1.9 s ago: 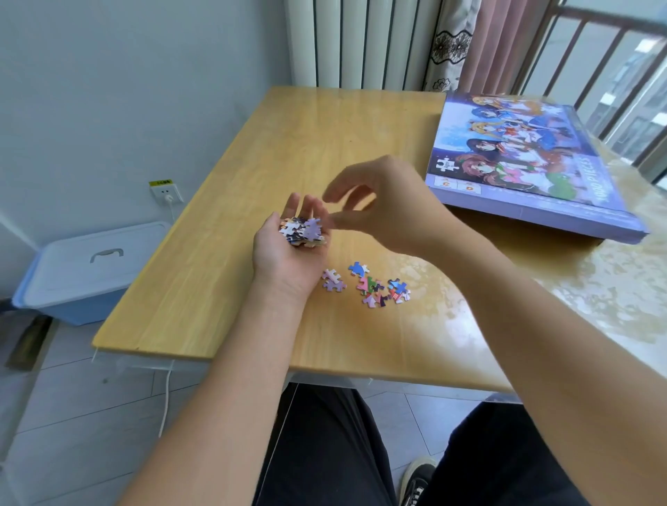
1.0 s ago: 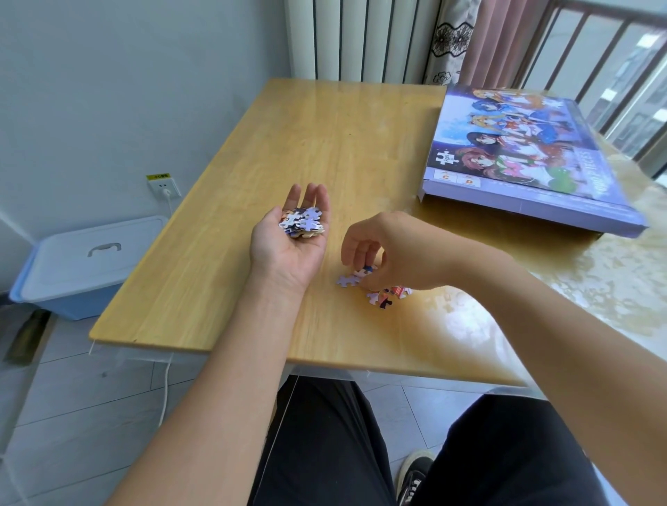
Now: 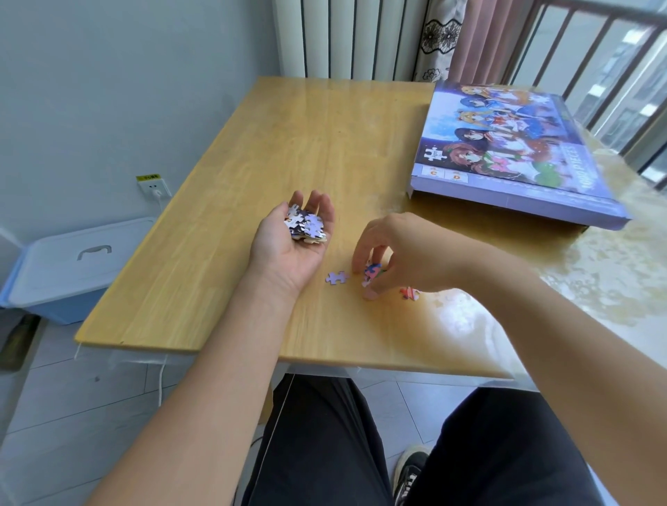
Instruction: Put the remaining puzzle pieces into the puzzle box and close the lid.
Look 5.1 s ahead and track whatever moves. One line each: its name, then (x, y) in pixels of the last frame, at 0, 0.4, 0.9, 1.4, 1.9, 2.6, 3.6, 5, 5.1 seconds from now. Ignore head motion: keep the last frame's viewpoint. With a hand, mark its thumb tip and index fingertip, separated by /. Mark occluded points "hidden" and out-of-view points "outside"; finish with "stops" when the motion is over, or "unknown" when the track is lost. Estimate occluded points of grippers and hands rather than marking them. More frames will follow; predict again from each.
green and pink puzzle piece: (367, 278) (371, 280) (372, 279) (369, 283) (368, 270) (299, 221) hidden hidden hidden
right hand: (361, 298)/(354, 272) (364, 294)/(351, 264) (369, 293)/(365, 272) (368, 293)/(366, 278) (368, 285)/(354, 260) (349, 238)/(350, 214) (303, 214)/(310, 198) (422, 302)/(424, 286) (423, 301)/(423, 287)

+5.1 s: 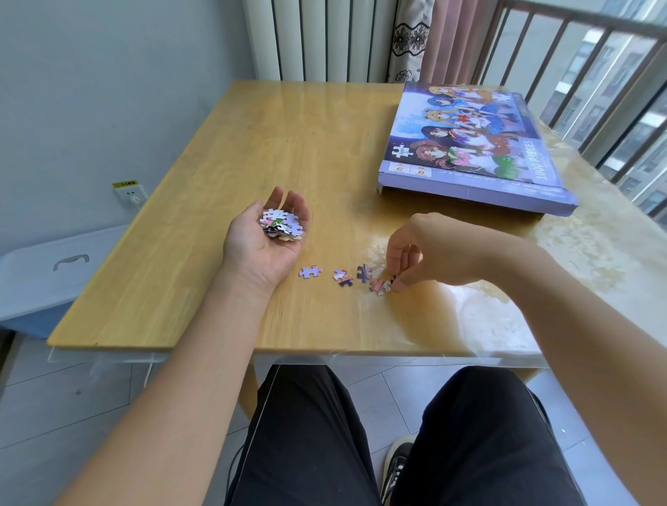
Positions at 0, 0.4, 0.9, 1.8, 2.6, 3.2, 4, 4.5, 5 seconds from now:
dark blue puzzle piece: (364, 272) (364, 272) (364, 272) (364, 272) (364, 272) (361, 277) (366, 288) hidden hidden
red and pink puzzle piece: (379, 285) (379, 285) (379, 285) (378, 287) (347, 258) hidden hidden hidden hidden
right hand: (391, 290)/(391, 277) (394, 290)/(389, 274) (392, 286)/(387, 266) (378, 300)/(374, 280) (355, 257)/(358, 245) (367, 294)/(358, 274) (372, 294)/(369, 283) (319, 251)/(319, 233) (343, 290)/(339, 279)

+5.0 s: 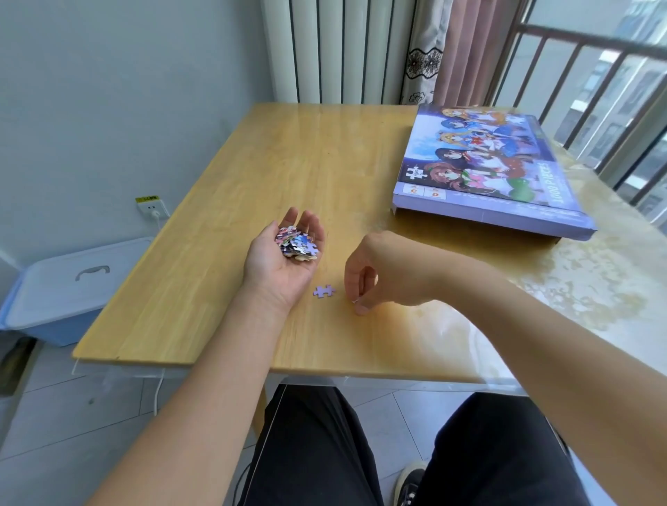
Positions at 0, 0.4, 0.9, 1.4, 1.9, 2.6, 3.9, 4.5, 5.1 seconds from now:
purple puzzle box: (485, 163) (485, 163) (485, 163) (485, 163) (485, 163) (485, 163) (493, 145) (515, 113) (519, 103)
handful of puzzle pieces: (297, 244) (300, 245) (300, 244) (299, 243) (302, 243) (295, 242) (446, 236) (500, 124) hidden
pink and black puzzle piece: (355, 303) (359, 298) (360, 296) (360, 295) (321, 239) hidden hidden hidden hidden
left hand: (281, 220)/(302, 209) (285, 222)/(307, 210) (286, 222)/(307, 211) (285, 221)/(304, 209) (285, 224)/(304, 211) (278, 221)/(294, 209) (428, 222)/(451, 205) (488, 105)/(491, 92) (440, 92)/(450, 75)
right hand: (356, 310)/(353, 299) (358, 308)/(357, 283) (361, 308)/(355, 282) (362, 309)/(357, 284) (323, 243)/(327, 221) (317, 297)/(327, 286) (528, 188)/(510, 185) (595, 89)/(553, 89) (612, 72)/(561, 78)

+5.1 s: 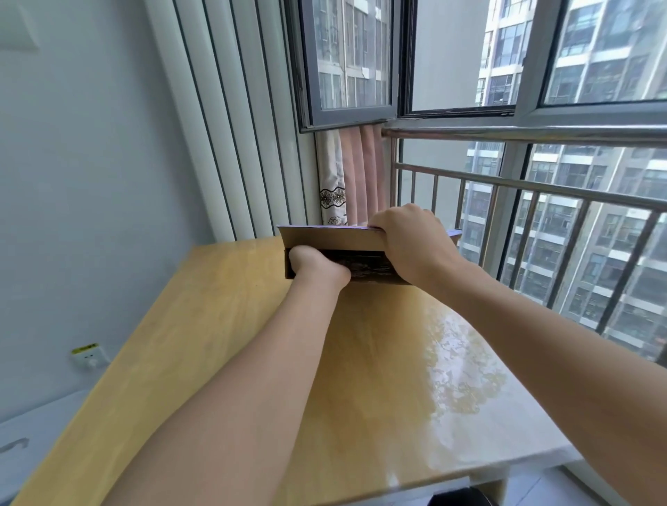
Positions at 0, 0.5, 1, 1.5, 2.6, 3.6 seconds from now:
purple puzzle box: (367, 250) (365, 217) (329, 245) (331, 248) stops
left hand: (313, 251)/(321, 235) (308, 184)/(315, 181) (238, 119)/(201, 112) (222, 97)/(225, 132) (226, 110)/(233, 118) (258, 151)/(239, 126)
right hand: (402, 237)/(377, 242) (413, 186)/(386, 187) (345, 110)/(331, 104) (393, 97)/(389, 115) (412, 110)/(402, 108) (386, 160)/(397, 112)

